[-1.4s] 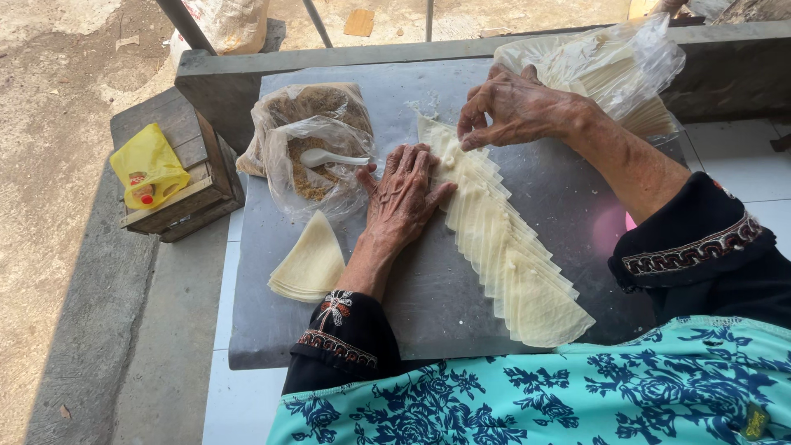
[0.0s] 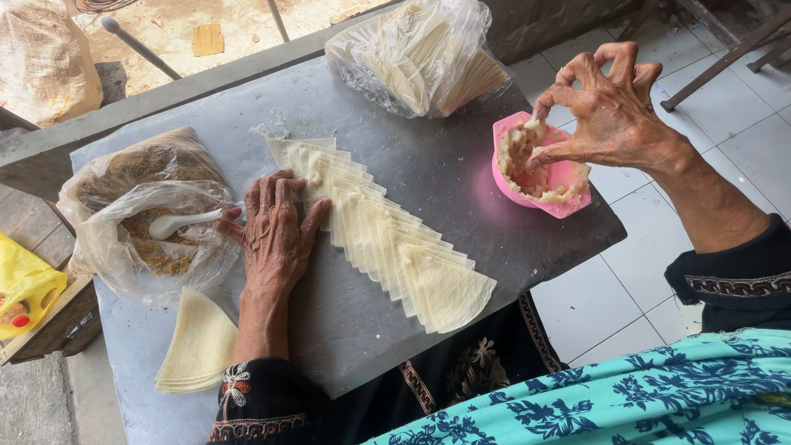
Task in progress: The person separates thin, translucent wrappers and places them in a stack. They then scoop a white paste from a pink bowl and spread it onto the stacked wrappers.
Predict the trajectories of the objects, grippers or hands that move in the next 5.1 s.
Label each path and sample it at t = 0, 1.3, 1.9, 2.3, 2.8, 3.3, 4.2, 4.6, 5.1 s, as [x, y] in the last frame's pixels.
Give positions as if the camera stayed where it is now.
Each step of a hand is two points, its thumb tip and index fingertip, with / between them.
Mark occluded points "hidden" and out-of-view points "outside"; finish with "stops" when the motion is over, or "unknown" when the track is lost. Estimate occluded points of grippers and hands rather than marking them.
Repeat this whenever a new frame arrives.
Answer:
left hand: [328, 206]/[301, 185] [325, 208]/[299, 188] [327, 205]/[301, 186] [334, 201]/[306, 181] [337, 197]/[304, 175] [347, 195]/[305, 165] [346, 196]/[308, 175] [350, 194]/[309, 173] [344, 200]/[297, 165]
right hand: [540, 176]/[547, 124] [540, 158]/[540, 150] [558, 158]/[564, 140] [545, 156]/[536, 136] [345, 187]/[337, 148] [328, 171]/[313, 116] [273, 120]/[271, 58] [354, 183]/[315, 124] [321, 174]/[291, 104]

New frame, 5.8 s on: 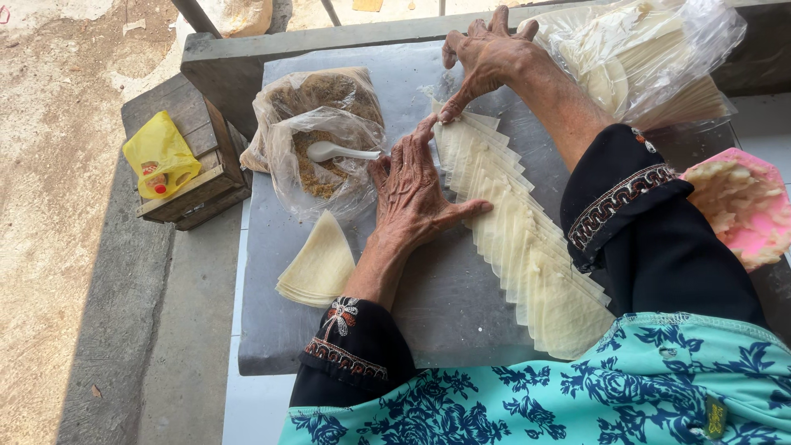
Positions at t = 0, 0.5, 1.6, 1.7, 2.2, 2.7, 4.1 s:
left hand: [492, 213]/[433, 117] [494, 212]/[430, 112] [495, 229]/[431, 120] [496, 228]/[432, 119] [501, 225]/[438, 115] [493, 226]/[433, 118] [507, 267]/[460, 133]
right hand: [438, 131]/[442, 56] [497, 152]/[489, 81] [478, 176]/[475, 106] [475, 171]/[475, 97] [480, 109]/[496, 50] [533, 247]/[516, 164] [491, 167]/[502, 102]

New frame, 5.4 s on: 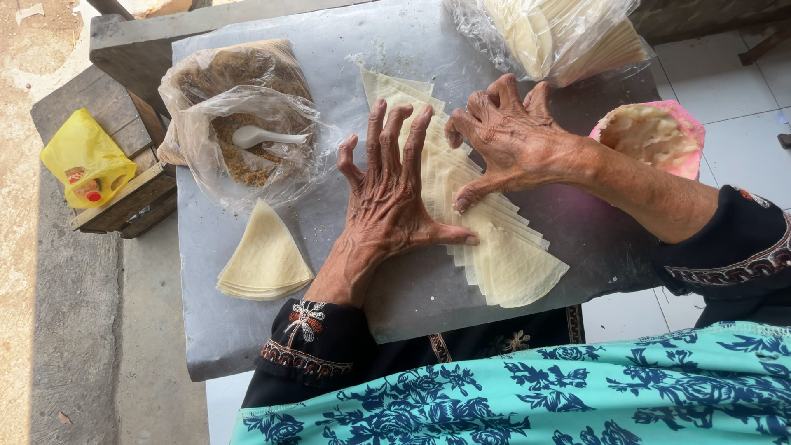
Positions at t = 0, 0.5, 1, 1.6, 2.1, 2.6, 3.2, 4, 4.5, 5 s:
left hand: [477, 253]/[425, 113] [469, 250]/[413, 115] [463, 254]/[410, 119] [476, 268]/[424, 123] [483, 274]/[436, 131] [478, 270]/[424, 127] [472, 265]/[419, 126] [472, 261]/[424, 122] stops
right hand: [460, 217]/[458, 143] [430, 177]/[435, 107] [480, 205]/[479, 144] [479, 259]/[466, 176] [461, 230]/[460, 151] [426, 179]/[427, 106] [398, 121]/[416, 68] [455, 128]/[457, 116] [460, 127]/[455, 119] [508, 140]/[515, 130]

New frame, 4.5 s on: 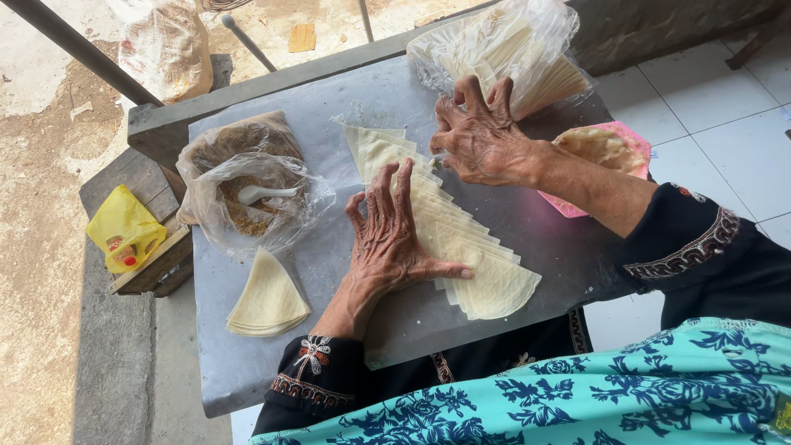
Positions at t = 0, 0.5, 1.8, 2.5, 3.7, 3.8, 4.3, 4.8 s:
pink bowl of white paste: [596, 163] [596, 163] [596, 163] [565, 170] [583, 174] [576, 174] [575, 173] [577, 166]
left hand: [469, 285]/[405, 164] [471, 285]/[409, 164] [432, 301]/[388, 203] [482, 191]/[448, 150] [474, 189]/[470, 193] [472, 189]/[468, 194] stops
right hand: [446, 165]/[441, 159] [486, 173]/[491, 163] [553, 243]/[582, 195] [559, 172]/[561, 157] [595, 232]/[591, 216] [590, 229]/[584, 206] [570, 192]/[574, 145] [568, 186]/[561, 159]

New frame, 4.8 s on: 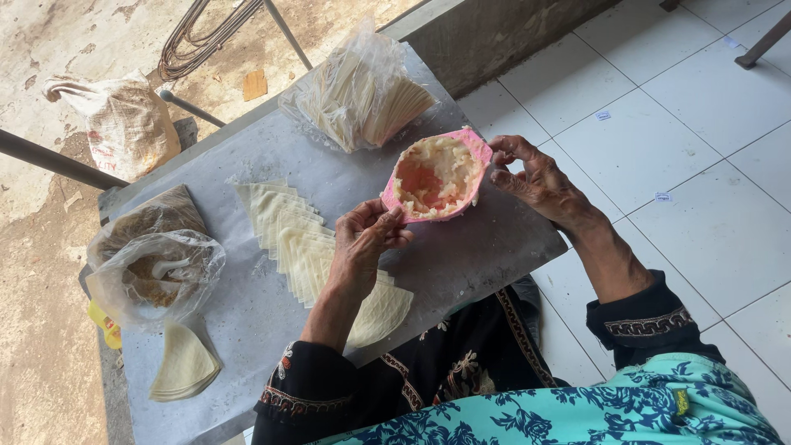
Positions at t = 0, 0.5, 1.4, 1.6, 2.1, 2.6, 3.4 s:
pink bowl of white paste: [436, 177] [440, 183] [416, 190] [404, 197] stops
small stack of triangular wrappers: [183, 365] [183, 365] [183, 365] [183, 365] [224, 338] [216, 348] [205, 345]
thin translucent triangular wrapper: [381, 311] [381, 311] [381, 311] [381, 311] [381, 311] [381, 311] [376, 288]
left hand: [395, 205]/[401, 209] [401, 211]/[401, 216] [412, 188]/[423, 177] [422, 216]/[400, 187] [232, 340]/[205, 337] [215, 351]/[177, 353] [225, 359]/[197, 364]
right hand: [493, 178]/[487, 151] [514, 208]/[495, 184] [562, 236]/[567, 213] [568, 239]/[579, 219] [504, 258]/[506, 240] [494, 273]/[492, 252] [438, 282]/[436, 270]

